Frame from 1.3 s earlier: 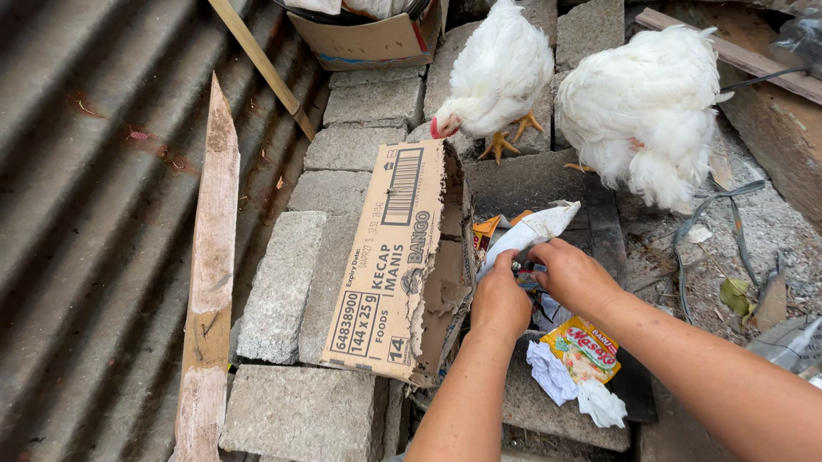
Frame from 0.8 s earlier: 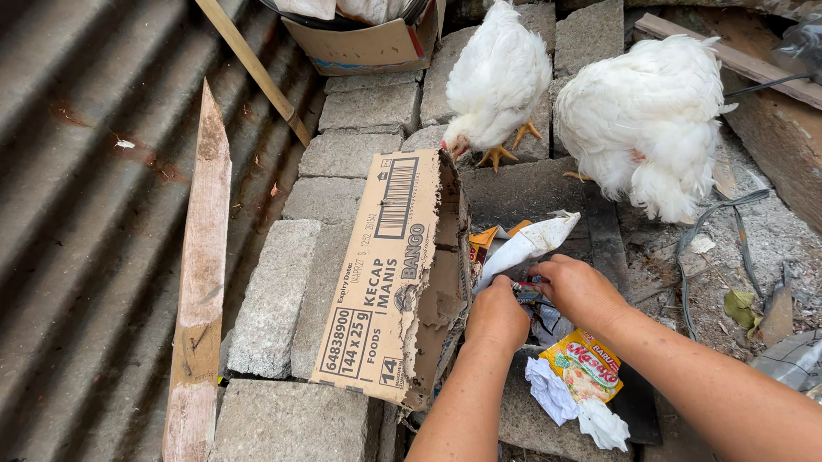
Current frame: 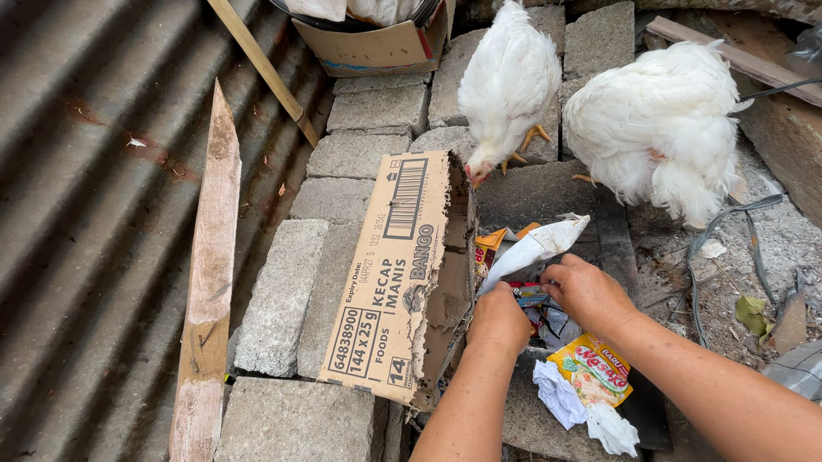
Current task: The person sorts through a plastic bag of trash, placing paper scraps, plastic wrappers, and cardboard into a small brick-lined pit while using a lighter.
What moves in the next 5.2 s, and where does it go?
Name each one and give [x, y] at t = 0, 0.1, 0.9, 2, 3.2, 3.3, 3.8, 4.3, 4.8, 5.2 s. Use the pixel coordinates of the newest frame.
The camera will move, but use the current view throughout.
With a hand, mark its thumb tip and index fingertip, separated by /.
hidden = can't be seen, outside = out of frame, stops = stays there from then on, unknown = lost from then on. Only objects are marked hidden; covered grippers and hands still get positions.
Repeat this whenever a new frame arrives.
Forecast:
left hand: [515, 320]/[505, 298] [514, 319]/[505, 298] [517, 325]/[513, 301] [518, 331]/[507, 309] [526, 331]/[511, 307] [524, 331]/[513, 308] [524, 333]/[524, 312] [530, 349]/[530, 343] [507, 334]/[507, 332] [511, 339]/[506, 333]
right hand: [545, 289]/[545, 282] [550, 287]/[550, 281] [562, 289]/[563, 282] [548, 288]/[546, 281] [563, 293]/[564, 272] [562, 293]/[562, 272] [556, 308]/[552, 289] [558, 326]/[555, 314] [549, 382]/[548, 362] [559, 387]/[554, 366]

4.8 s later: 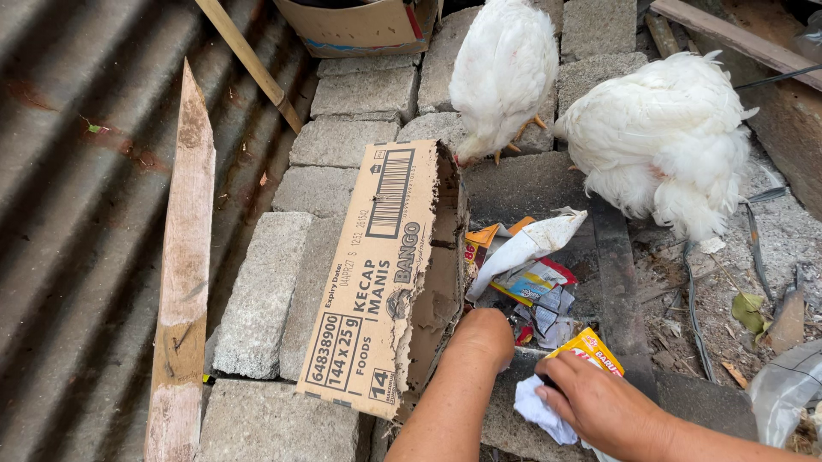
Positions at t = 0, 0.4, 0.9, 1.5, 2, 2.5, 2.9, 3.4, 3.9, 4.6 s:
orange lighter: hidden hidden hidden hidden [512, 271] [513, 271] [504, 274] [515, 274] [598, 289] [563, 285]
red, blue and yellow plastic wrapper: [533, 281] [533, 281] [541, 281] [540, 278] [544, 267] [541, 270] [526, 285] [526, 292] [527, 299] [520, 285]
left hand: [498, 339]/[498, 335] [502, 342]/[498, 335] [504, 323]/[494, 308] [502, 322]/[491, 308] [511, 287]/[498, 281] [525, 282]/[509, 277] [518, 279]/[508, 274] [513, 280]/[505, 281] [502, 282]/[493, 276] [507, 291]/[501, 280]
right hand: [542, 393]/[541, 371] [552, 395]/[547, 372] [564, 284]/[569, 257] [569, 276]/[573, 267] [571, 263]/[574, 253] [558, 272]/[553, 255] [529, 302]/[529, 294] [513, 279]/[521, 270] [600, 246]/[570, 245] [541, 293]/[544, 284]

